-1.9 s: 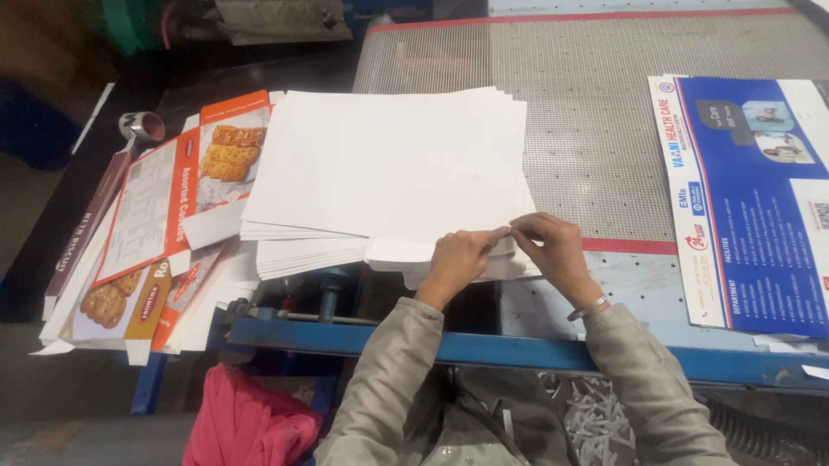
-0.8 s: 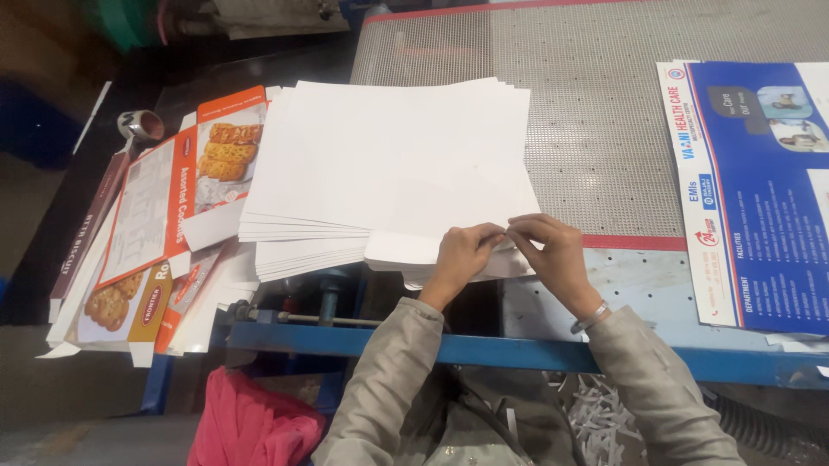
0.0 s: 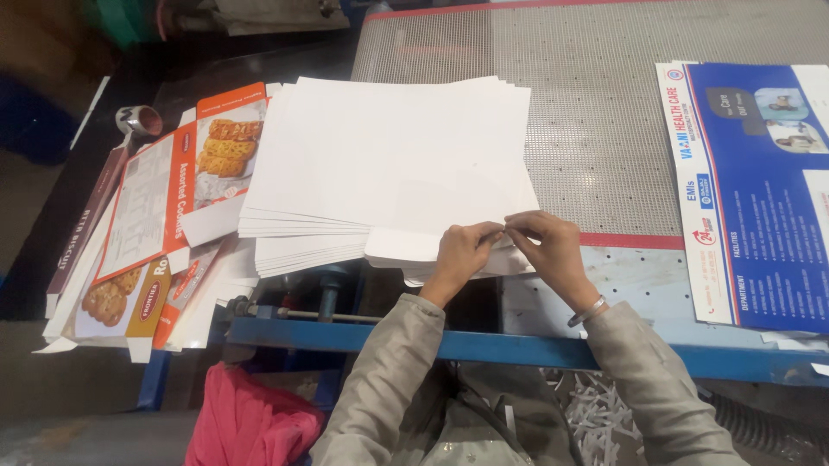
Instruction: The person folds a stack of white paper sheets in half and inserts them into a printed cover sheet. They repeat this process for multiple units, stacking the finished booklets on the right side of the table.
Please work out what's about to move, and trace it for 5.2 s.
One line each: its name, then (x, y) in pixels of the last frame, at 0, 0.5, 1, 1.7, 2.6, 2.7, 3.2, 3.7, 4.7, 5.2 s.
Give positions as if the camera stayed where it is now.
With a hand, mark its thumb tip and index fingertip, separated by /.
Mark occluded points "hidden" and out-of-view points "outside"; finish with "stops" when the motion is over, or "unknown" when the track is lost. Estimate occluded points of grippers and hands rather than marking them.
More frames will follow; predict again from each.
white card folder with blue printed cover: (391, 159) (388, 164) (368, 176) (373, 172) (376, 161) (374, 154) (372, 156) (375, 175) (453, 182) (627, 195)
left hand: (501, 234)/(502, 227) (501, 233)/(504, 229) (481, 218)/(479, 217) (462, 222)/(443, 189) (454, 218)/(449, 180) (456, 213)/(451, 179) (454, 204)/(451, 178) (407, 228)/(403, 202) (331, 207)/(281, 190) (448, 284)/(423, 225)
right hand: (511, 232)/(509, 224) (514, 228)/(523, 224) (511, 247)/(509, 236) (522, 226)/(526, 221) (422, 219)/(428, 177) (455, 197)/(466, 154) (469, 174)/(475, 147) (492, 237)/(489, 209) (681, 216)/(665, 200) unknown

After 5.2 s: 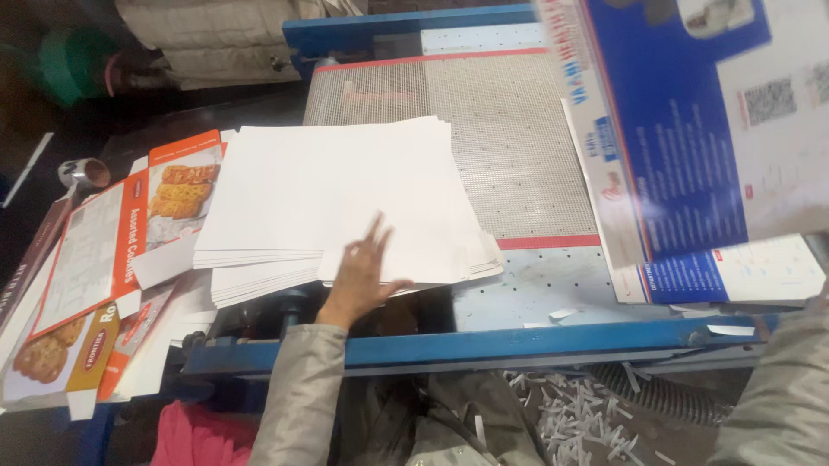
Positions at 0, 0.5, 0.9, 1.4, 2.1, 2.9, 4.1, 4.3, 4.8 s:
white card folder with blue printed cover: (553, 189) (681, 193) (658, 196) stops
white card folder with blue printed cover: (334, 197) (334, 197) (314, 203) (298, 169) (303, 158) (295, 156) (278, 187) (279, 190) (307, 168)
left hand: (413, 285)/(385, 232) (429, 299)/(407, 250) (435, 288)/(412, 247) (454, 238)/(448, 240) (448, 242)/(448, 240) (449, 233)/(448, 230) (435, 223)/(430, 223) (440, 230)/(435, 224) (419, 220)/(395, 191)

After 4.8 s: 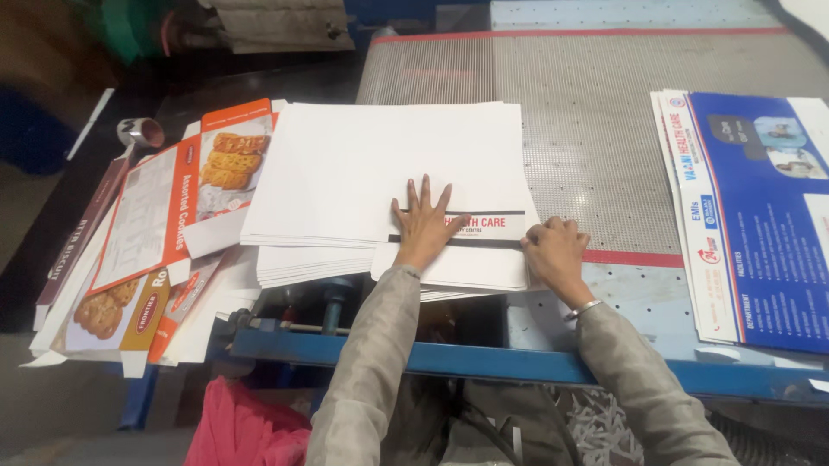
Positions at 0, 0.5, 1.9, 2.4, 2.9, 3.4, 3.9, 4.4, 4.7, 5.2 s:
white card folder with blue printed cover: (392, 176) (392, 171) (401, 163) (568, 187) (761, 214) stops
left hand: (472, 219)/(448, 185) (473, 218)/(463, 185) (407, 228)/(368, 199) (425, 236)/(395, 206) (492, 301)/(467, 244) (493, 298)/(469, 249) (504, 298)/(484, 255) (505, 291)/(492, 248) (511, 288)/(498, 256) (508, 249)/(506, 242)
right hand: (522, 242)/(529, 241) (449, 227)/(453, 181) (535, 202)/(532, 202) unknown

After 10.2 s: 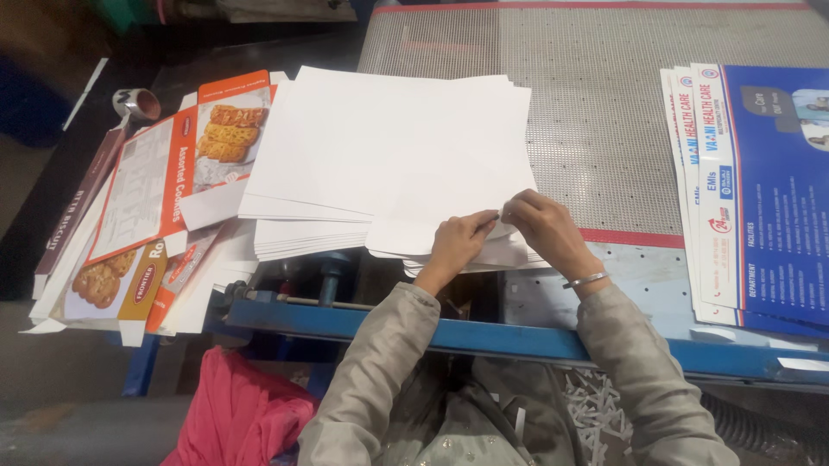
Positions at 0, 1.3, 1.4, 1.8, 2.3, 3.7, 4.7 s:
white card folder with blue printed cover: (395, 155) (401, 151) (401, 150) (404, 149) (403, 151) (416, 152) (396, 164)
left hand: (494, 221)/(496, 212) (493, 229)/(495, 221) (493, 230)/(495, 222) (492, 226)/(494, 222) (488, 217)/(492, 216) (454, 196)/(440, 168) (467, 219)/(475, 190)
right hand: (506, 216)/(508, 214) (504, 227)/(505, 221) (505, 229)/(506, 223) (506, 226)/(510, 218) (520, 282)/(528, 273) (531, 219)/(551, 203) (449, 207)/(448, 163)

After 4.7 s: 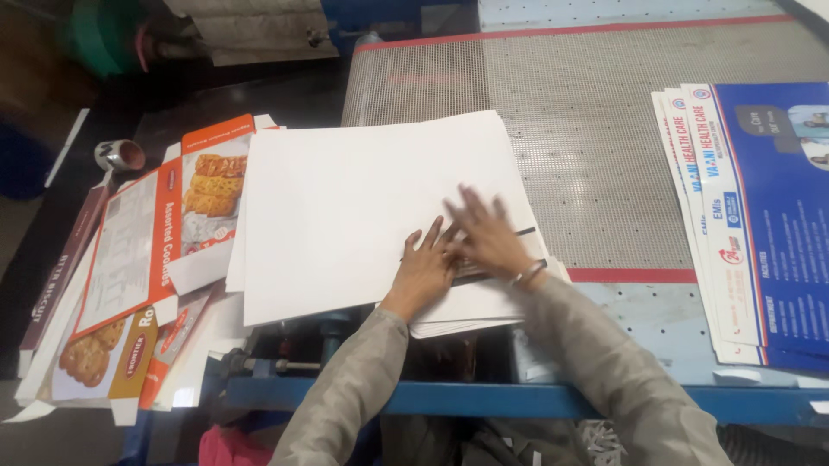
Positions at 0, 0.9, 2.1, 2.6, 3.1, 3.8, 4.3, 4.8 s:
white card folder with blue printed cover: (386, 214) (386, 212) (463, 188) (572, 221) (794, 288) stops
white card folder with blue printed cover: hidden hidden (412, 286) (412, 286) (412, 286) (385, 287) (392, 297) (394, 299)
left hand: (462, 267)/(469, 236) (470, 267)/(464, 231) (393, 217)/(369, 214) (490, 337)/(463, 253) (471, 342)/(451, 262) (511, 303)/(497, 277) (505, 294)/(506, 280) (509, 279)/(504, 271)
right hand: (443, 254)/(439, 209) (498, 271)/(496, 237) (626, 232)/(610, 222) unknown

